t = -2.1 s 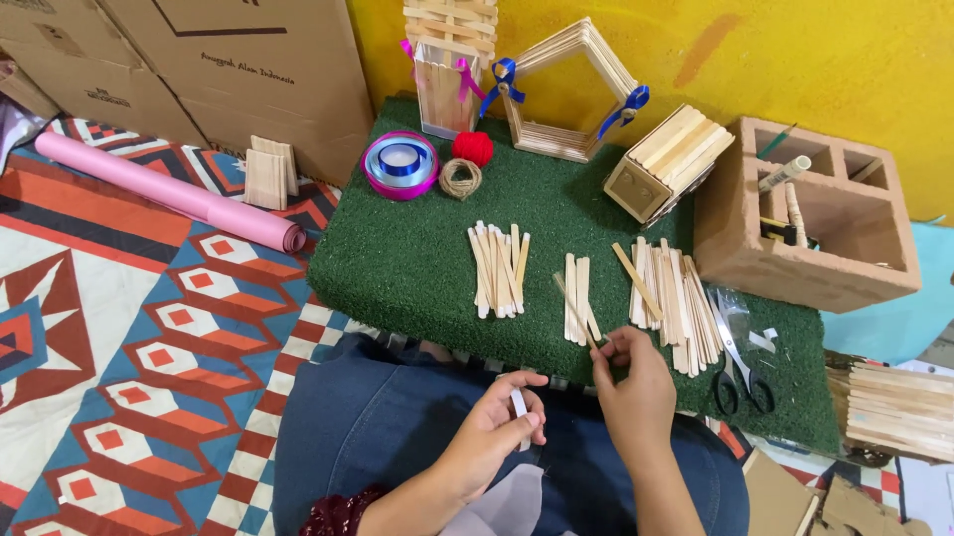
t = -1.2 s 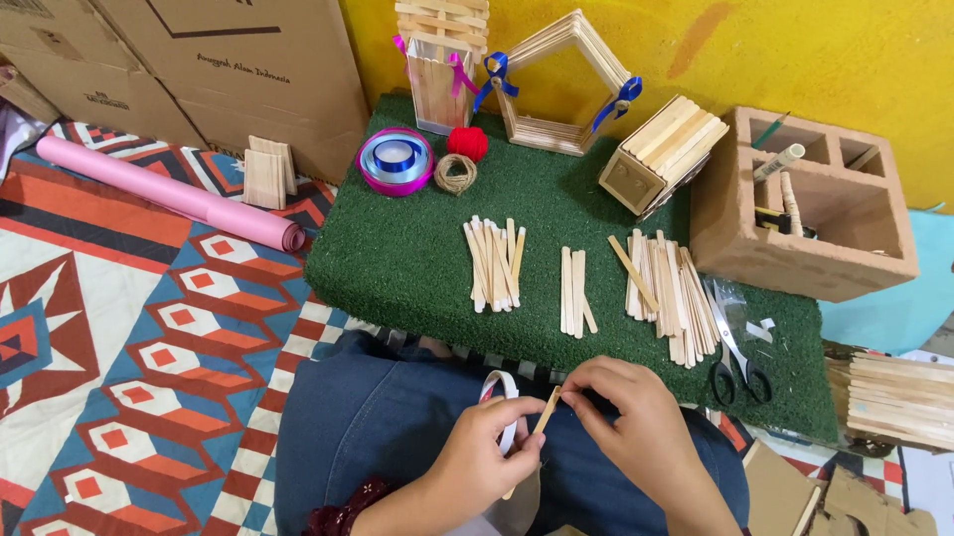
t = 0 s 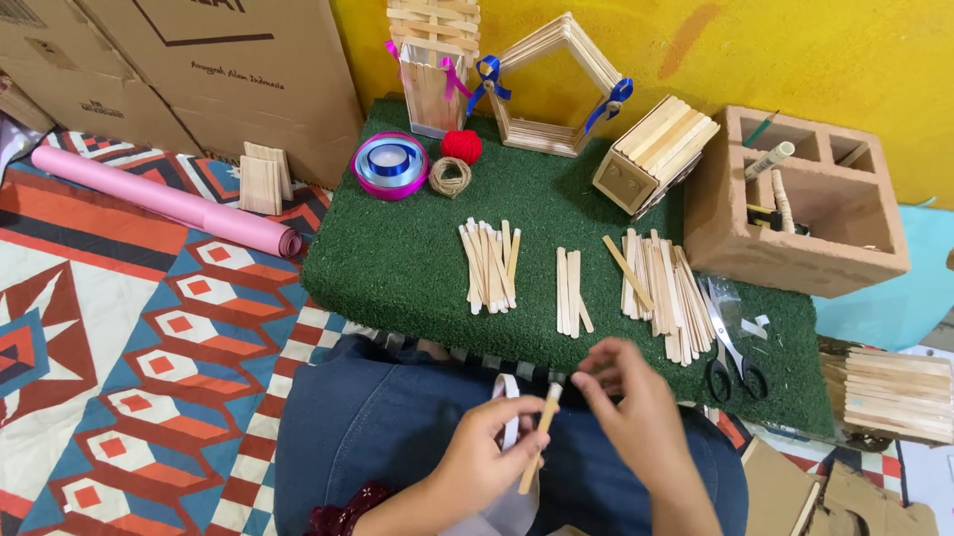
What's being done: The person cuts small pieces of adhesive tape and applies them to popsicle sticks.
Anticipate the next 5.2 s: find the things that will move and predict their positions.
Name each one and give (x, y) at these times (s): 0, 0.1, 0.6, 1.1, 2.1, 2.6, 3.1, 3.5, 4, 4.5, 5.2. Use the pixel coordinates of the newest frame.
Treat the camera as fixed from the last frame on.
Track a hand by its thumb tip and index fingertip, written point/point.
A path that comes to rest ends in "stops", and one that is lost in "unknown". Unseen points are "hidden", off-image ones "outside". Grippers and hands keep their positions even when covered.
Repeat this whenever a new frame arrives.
white tape roll: (507, 406) (497, 396) (492, 384) (496, 377) (509, 398) (509, 397) (515, 436) (519, 437) (522, 445) (522, 447) (513, 385)
black-handled scissors: (726, 344) (726, 344) (726, 344) (726, 344) (725, 353) (752, 362) (591, 446) (589, 452) (587, 452) (582, 440) (606, 424)
wooden popsicle stick: (540, 438) (531, 420) (553, 301) stops
left hand: (539, 445)/(550, 415) (536, 424)/(537, 389) (499, 413)/(490, 340) (501, 417)/(494, 341) (508, 408)/(518, 371) (508, 409)/(514, 375) (520, 427)/(536, 399) (522, 442)/(549, 413) (532, 448)/(553, 422) (531, 454)/(547, 433) (526, 397)/(529, 357)
right hand: (579, 383)/(593, 357) (551, 418)/(549, 396) (549, 344)/(571, 324) (514, 393)/(509, 370) (736, 403)/(739, 369) (719, 401)/(779, 378) (590, 518)/(600, 454) (586, 524)/(598, 464) (587, 522)/(593, 464) (579, 519)/(597, 446) (605, 469)/(623, 417)

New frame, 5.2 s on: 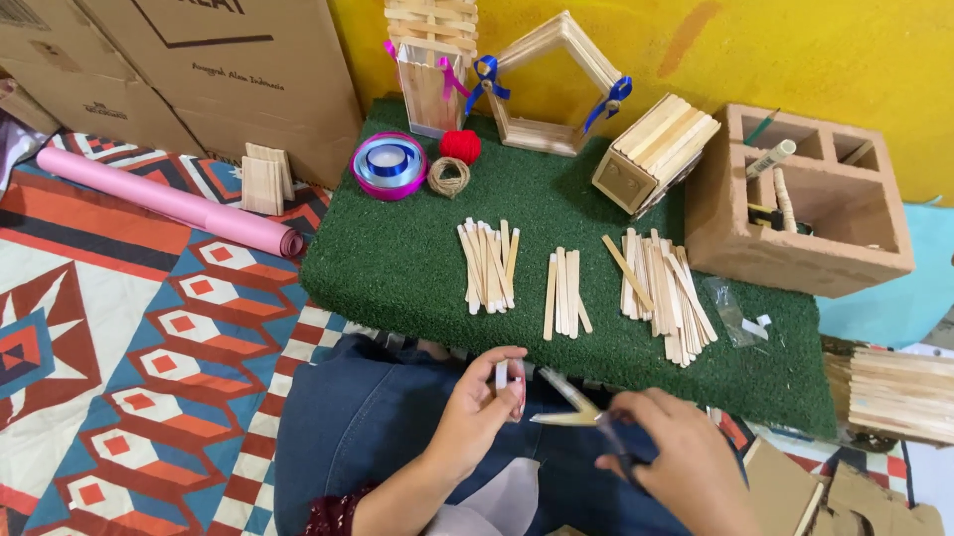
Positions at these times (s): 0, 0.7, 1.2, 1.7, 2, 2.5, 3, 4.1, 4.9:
white tape roll: (507, 383) (512, 374) (508, 366) (512, 390) (513, 392) (512, 396) (497, 395) (504, 404) (485, 376)
black-handled scissors: (599, 420) (578, 434) (608, 412) (686, 327) (681, 328) stops
wooden popsicle stick: (550, 296) (550, 296) (550, 296) (550, 296) (550, 296) (550, 296) (544, 295) (536, 314) (494, 381)
left hand: (520, 394)/(523, 355) (533, 423)/(541, 399) (527, 414)/(527, 411) (500, 393)/(519, 377) (499, 391)/(519, 376) (510, 402)/(530, 384) (495, 395)/(481, 334) (511, 388)/(518, 365) (517, 391)/(521, 378)
right hand: (600, 465)/(617, 413) (601, 482)/(604, 421) (642, 459)/(636, 402) (689, 365)/(717, 341) (689, 377)/(702, 341) (533, 394)/(538, 390) (546, 344)/(545, 302) (566, 342)/(568, 309) (553, 405)/(548, 404)

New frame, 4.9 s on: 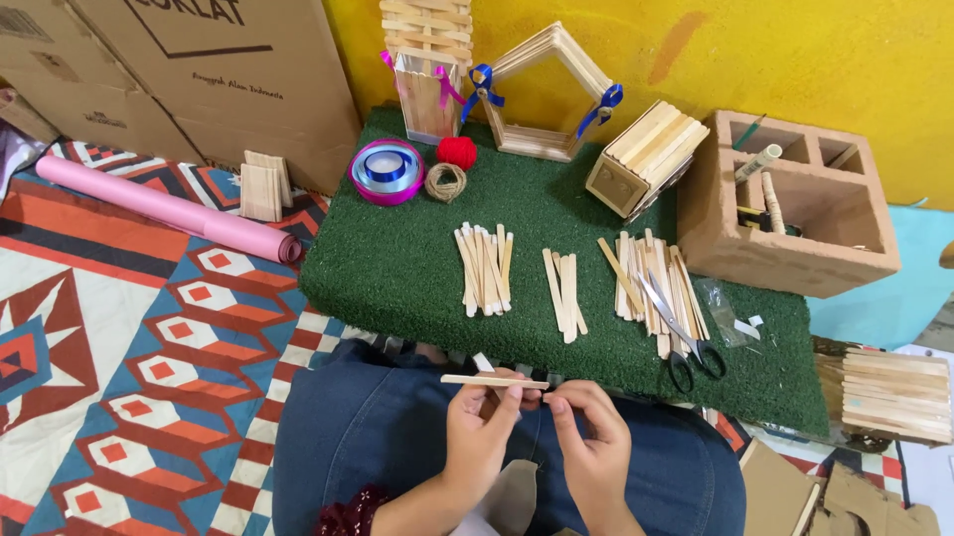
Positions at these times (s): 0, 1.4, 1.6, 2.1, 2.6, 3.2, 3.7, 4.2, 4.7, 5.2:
white tape roll: (486, 377) (488, 378) (482, 378) (490, 376) (487, 380) (485, 383) (491, 386) (506, 379) (504, 384) (499, 374)
wooden popsicle stick: (495, 381) (505, 434) (498, 414) (492, 411) (512, 446) (511, 449) (523, 457) (495, 398) (540, 296) (536, 292)
left hand: (517, 392)/(522, 379) (537, 426)/(523, 425) (528, 413)/(519, 410) (533, 410)/(521, 407) (540, 429)/(527, 426) (542, 429)/(525, 430) (544, 437)/(536, 435) (528, 403)/(520, 398) (516, 403)/(511, 352) (519, 415)/(502, 348)
right hand: (553, 405)/(549, 405) (558, 408)/(556, 399) (554, 411)/(572, 384) (558, 411)/(552, 406) (549, 416)/(550, 408) (544, 418)/(545, 412) (551, 417)/(552, 411) (558, 404)/(558, 375) (553, 332)/(570, 326) (526, 404)/(527, 376)

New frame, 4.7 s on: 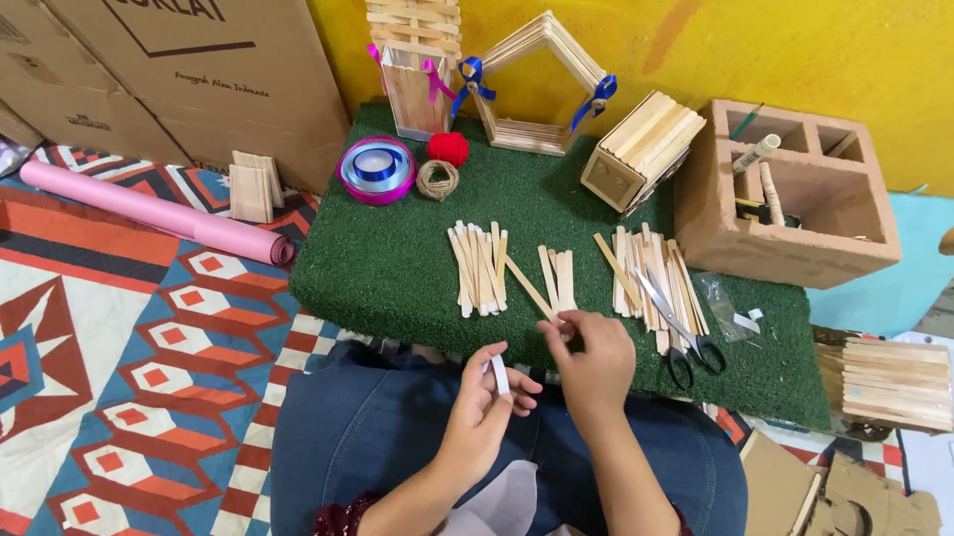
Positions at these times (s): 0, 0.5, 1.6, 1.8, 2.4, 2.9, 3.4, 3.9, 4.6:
white tape roll: (498, 380) (492, 371) (492, 370) (492, 371) (505, 377) (515, 383) (506, 383) (513, 396) (503, 415)
black-handled scissors: (677, 328) (677, 328) (677, 328) (677, 328) (677, 328) (675, 328) (679, 320) (606, 402) (569, 428)
left hand: (510, 399)/(504, 347) (513, 411)/(494, 344) (529, 420)/(536, 375) (530, 415)/(531, 370) (519, 421)/(526, 371) (518, 399)/(523, 390) (505, 386)/(511, 367) (505, 394)/(511, 366) (508, 415)/(522, 391)
right hand: (545, 326)/(562, 320) (519, 400)/(520, 372) (531, 397)/(533, 384) (528, 397)/(531, 387) (525, 412)/(530, 397) (687, 372)/(693, 334) (697, 363)/(698, 330) (593, 472)/(607, 400) (574, 490)/(580, 432)

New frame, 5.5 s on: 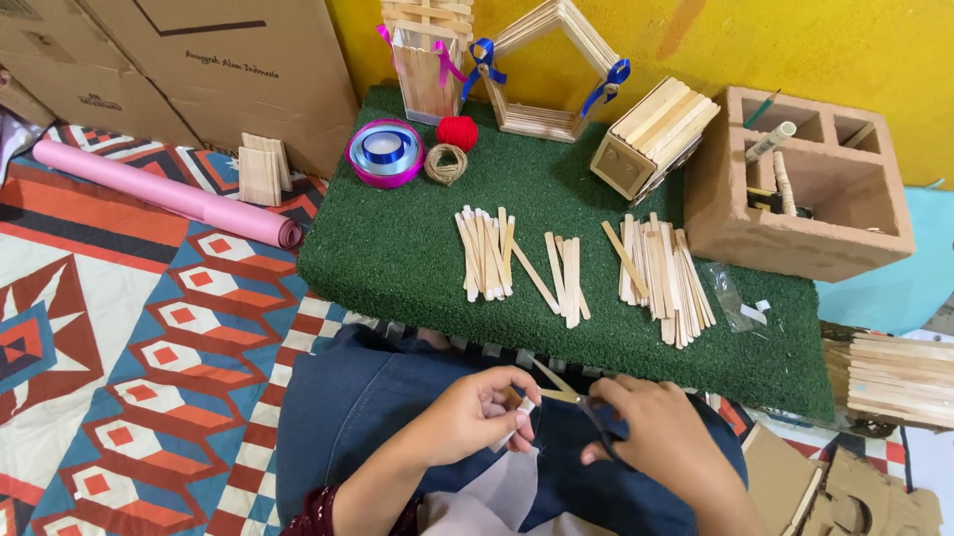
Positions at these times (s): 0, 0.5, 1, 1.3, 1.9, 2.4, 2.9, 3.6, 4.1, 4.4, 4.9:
white tape roll: (513, 421) (507, 398) (526, 404) (520, 401) (513, 396) (506, 384) (476, 359) (488, 371) (486, 370) (484, 369) (494, 370)
black-handled scissors: (578, 399) (683, 312) stops
wooden popsicle stick: (556, 274) (556, 274) (556, 274) (556, 274) (556, 274) (565, 258) (504, 391) (516, 404) (522, 400) (521, 398) (519, 387)
left hand: (522, 421)/(534, 403) (505, 380)/(516, 377) (522, 396)/(536, 384) (524, 397)/(539, 378) (522, 388)/(526, 341) (523, 393)/(528, 352) (513, 382)/(514, 354) (522, 412)/(531, 395) (522, 412)/(525, 392) (521, 411)/(525, 395) (524, 395)/(524, 385)
right hand: (583, 464)/(598, 399) (660, 345)/(706, 334) (570, 388)/(568, 373) (544, 391)/(549, 388) (572, 302)/(580, 282) (576, 297)/(589, 281) (530, 412)/(535, 389) (549, 397)/(547, 389) (546, 390)/(542, 382) (542, 384)/(542, 377) (559, 382)/(569, 351)

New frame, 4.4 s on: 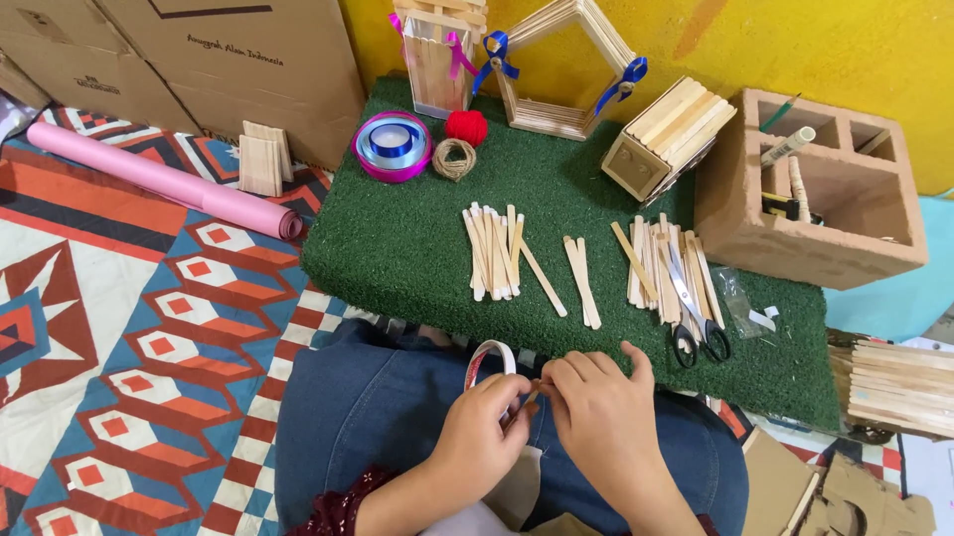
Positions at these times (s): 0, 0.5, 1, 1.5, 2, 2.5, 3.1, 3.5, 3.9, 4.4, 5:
white tape roll: (490, 369) (499, 370) (491, 370) (502, 368) (496, 361) (491, 366) (524, 384) (514, 389) (503, 383) (512, 386) (512, 389)
black-handled scissors: (689, 307) (689, 307) (689, 307) (689, 307) (689, 307) (689, 307) (689, 307) (689, 307) (693, 309) (694, 310) (583, 393)
wooden popsicle stick: (528, 399) (524, 387) (575, 311) (577, 300) stops
left hand: (528, 412)/(532, 396) (530, 395)/(529, 386) (500, 371)/(500, 325) (520, 406)/(509, 328) (517, 412)/(515, 338) (525, 415)/(524, 351) (518, 413)/(534, 363) (521, 393)/(528, 381) (506, 382)/(523, 378) (511, 387)/(524, 365) (509, 385)/(520, 362)
right hand: (549, 385)/(549, 379) (565, 383)/(575, 352) (574, 350)/(607, 319) (572, 347)/(574, 331) (522, 398)/(530, 383) (526, 400)/(532, 387) (533, 417)/(533, 404) (662, 355)/(670, 336) (698, 335)/(712, 316) (704, 350)/(717, 328) (559, 457)/(582, 395)

